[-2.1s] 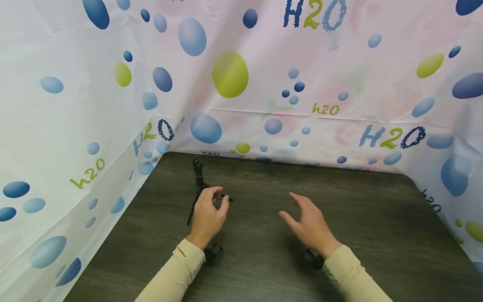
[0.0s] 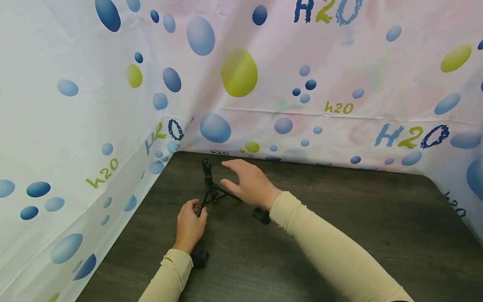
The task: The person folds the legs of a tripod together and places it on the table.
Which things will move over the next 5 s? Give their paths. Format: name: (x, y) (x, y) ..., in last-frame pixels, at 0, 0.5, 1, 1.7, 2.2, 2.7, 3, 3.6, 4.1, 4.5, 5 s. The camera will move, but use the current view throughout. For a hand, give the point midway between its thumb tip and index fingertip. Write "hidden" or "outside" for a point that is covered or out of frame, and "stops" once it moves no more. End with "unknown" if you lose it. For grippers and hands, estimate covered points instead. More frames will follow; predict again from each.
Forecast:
left hand: (201, 205) (202, 205) (201, 205) (202, 207) (199, 215) (199, 215) (199, 214) (199, 214) (200, 214) (202, 213) (199, 220)
right hand: (221, 173) (207, 170) (205, 166) stops

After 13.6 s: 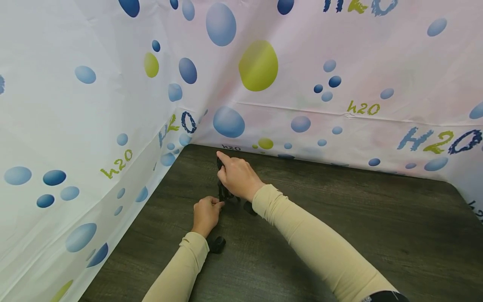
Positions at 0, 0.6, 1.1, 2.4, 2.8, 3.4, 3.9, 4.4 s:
right hand: (218, 160) (218, 159) (220, 159) (241, 193) (239, 195) (237, 199) stops

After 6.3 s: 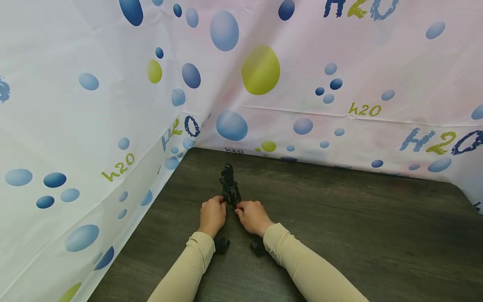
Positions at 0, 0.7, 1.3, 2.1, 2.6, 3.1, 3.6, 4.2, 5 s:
left hand: (225, 202) (225, 202) (226, 208) (233, 211) (231, 210) stops
right hand: (234, 211) (233, 214) (241, 208) (240, 200) stops

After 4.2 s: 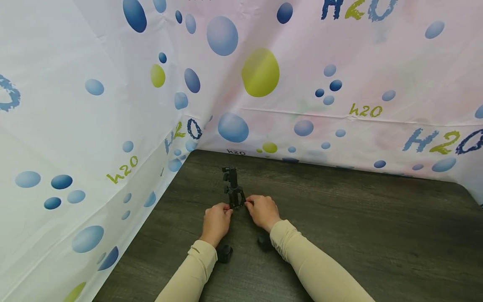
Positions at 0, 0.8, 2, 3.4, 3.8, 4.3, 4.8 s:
left hand: (231, 211) (230, 210) (227, 206) (228, 202) (228, 201) (220, 185) (232, 176)
right hand: (244, 202) (243, 204) (239, 210) (235, 216) (233, 216) (242, 205) (242, 199)

